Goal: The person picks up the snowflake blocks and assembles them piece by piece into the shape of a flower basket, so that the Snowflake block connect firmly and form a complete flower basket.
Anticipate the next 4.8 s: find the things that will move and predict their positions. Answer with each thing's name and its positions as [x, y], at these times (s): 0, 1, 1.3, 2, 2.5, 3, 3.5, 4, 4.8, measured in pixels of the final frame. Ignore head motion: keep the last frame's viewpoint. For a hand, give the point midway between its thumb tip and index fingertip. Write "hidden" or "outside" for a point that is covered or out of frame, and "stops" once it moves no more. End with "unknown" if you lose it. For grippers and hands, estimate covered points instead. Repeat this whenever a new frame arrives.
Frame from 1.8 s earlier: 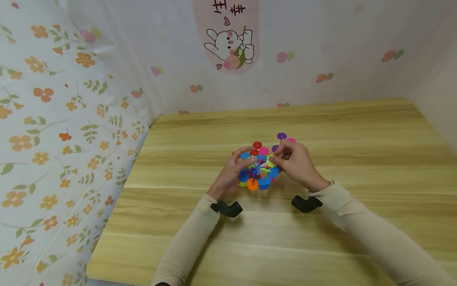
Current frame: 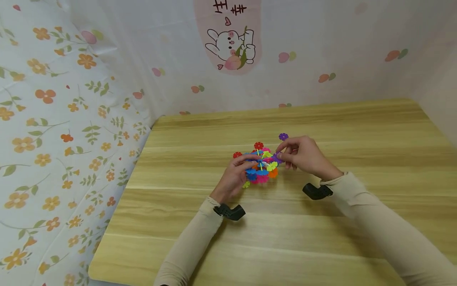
multicolored snowflake block basket: [261, 168] [260, 166] [255, 170] [260, 175] [263, 175] [262, 177] [262, 175] [264, 177] [264, 166]
yellow snowflake block: [268, 156] [266, 154] [260, 158] [266, 166] [269, 167] [270, 168] [269, 167] hidden hidden
purple snowflake block: [277, 159] [274, 158] [268, 159] [274, 169] [277, 170] [276, 171] [277, 170] [279, 174] [277, 165]
pink snowflake block: hidden hidden hidden [287, 151] [286, 149] [284, 155] [277, 160] [276, 163] [278, 157]
left hand: [261, 160] [264, 162] [256, 163] [257, 170] [258, 170] [258, 170] [258, 170] [261, 172] [255, 156]
right hand: [280, 155] [277, 157] [285, 147] [293, 155] [291, 150] [288, 155] [281, 158] [280, 164] [281, 157]

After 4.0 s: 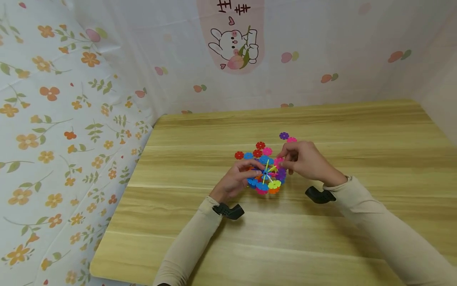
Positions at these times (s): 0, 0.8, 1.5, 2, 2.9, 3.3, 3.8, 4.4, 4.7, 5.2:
multicolored snowflake block basket: [266, 176] [267, 166] [262, 173] [263, 173] [266, 172] [266, 173] [264, 174] [263, 178] stops
purple snowflake block: [281, 173] [280, 165] [269, 180] [270, 180] [273, 180] [272, 183] [271, 184] hidden hidden hidden
pink snowflake block: [278, 162] [280, 156] [277, 173] [278, 173] [282, 174] [281, 177] [279, 179] [274, 183] stops
pink snowflake block: [291, 141] [291, 141] [290, 140] [286, 150] [280, 162] [279, 163] [279, 167] [278, 170] stops
purple snowflake block: [284, 136] [284, 136] [284, 136] [284, 136] [284, 136] [284, 136] [284, 136] [287, 140] [289, 147] [275, 159]
left hand: [263, 171] [258, 155] [261, 163] stops
right hand: [283, 163] [284, 156] [295, 142] [290, 148] [285, 161] [284, 164] [283, 153] [291, 142] [290, 150] [280, 156]

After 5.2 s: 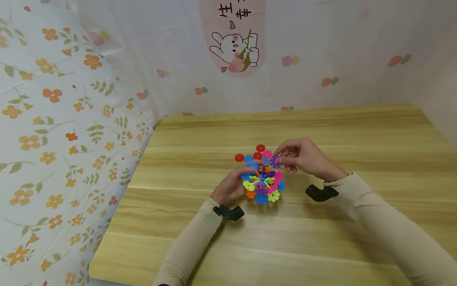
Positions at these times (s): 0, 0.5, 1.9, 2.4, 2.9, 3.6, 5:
multicolored snowflake block basket: [263, 184] [263, 182] [261, 180] [260, 176] [265, 178] [264, 178] [253, 182]
purple snowflake block: [275, 162] [273, 167] [274, 168] [272, 166] [275, 169] [276, 168] [267, 180]
left hand: [264, 166] [264, 167] [263, 162] [260, 160] [265, 161] [267, 164] [251, 167]
right hand: [279, 159] [277, 167] [278, 166] [277, 164] [280, 168] [281, 169] [278, 157]

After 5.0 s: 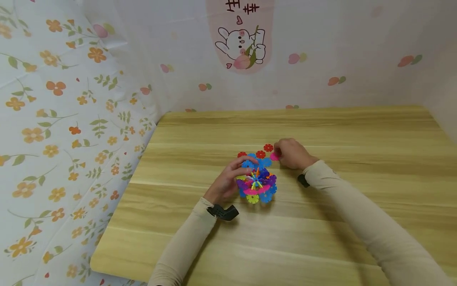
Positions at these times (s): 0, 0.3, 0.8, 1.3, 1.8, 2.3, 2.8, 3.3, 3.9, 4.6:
multicolored snowflake block basket: [257, 181] [256, 178] [256, 178] [264, 179] [267, 181] [272, 181] [273, 179] [272, 171] [278, 165] [298, 147]
purple snowflake block: [271, 180] [270, 176] [271, 177] [280, 178] [283, 181] [289, 183] [290, 178] [288, 165] [290, 158] [309, 139]
pink snowflake block: [274, 156] [275, 155] [278, 158] [277, 166] [280, 167] [283, 170] [285, 168] [280, 158] [283, 150] [300, 134]
left hand: [255, 166] [255, 164] [254, 163] [264, 165] [268, 169] [273, 169] [269, 161] [266, 158] [280, 159] [297, 141]
right hand: [282, 157] [278, 157] [279, 158] [279, 165] [283, 168] [285, 171] [288, 164] [285, 161] [290, 164] [313, 142]

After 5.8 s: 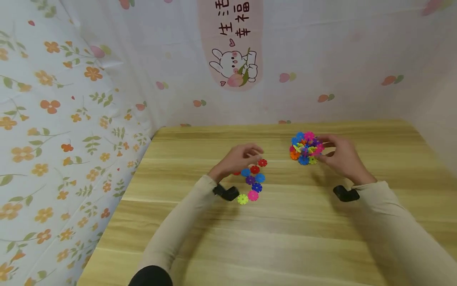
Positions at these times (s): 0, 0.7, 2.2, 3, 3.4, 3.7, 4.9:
yellow snowflake block: [243, 199] [239, 195] [256, 184] [246, 174] stops
dark blue snowflake block: [256, 188] [262, 198] [264, 184] [254, 175] stops
pink snowflake block: [253, 195] [253, 195] [253, 195] [258, 196] [267, 179] stops
left hand: [266, 157] [244, 197] [261, 185] [253, 174] stops

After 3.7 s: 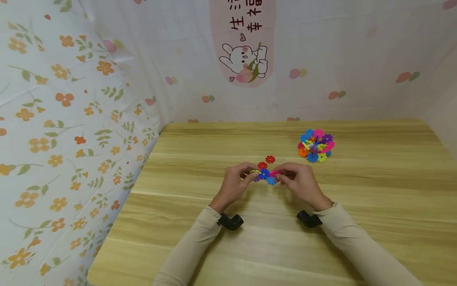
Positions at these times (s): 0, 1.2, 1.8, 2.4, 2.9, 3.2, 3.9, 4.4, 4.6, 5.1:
yellow snowflake block: [256, 172] [255, 172] [256, 173] [258, 172] [256, 169] [256, 171] [255, 172] [246, 171] [248, 173] [249, 175]
dark blue snowflake block: [264, 174] [264, 174] [266, 174] [267, 174] [265, 170] [264, 172] [263, 172] [253, 171] stops
pink snowflake block: [274, 174] [276, 173] [276, 175] [276, 174] [274, 170] [274, 172] [272, 171] [261, 167] stops

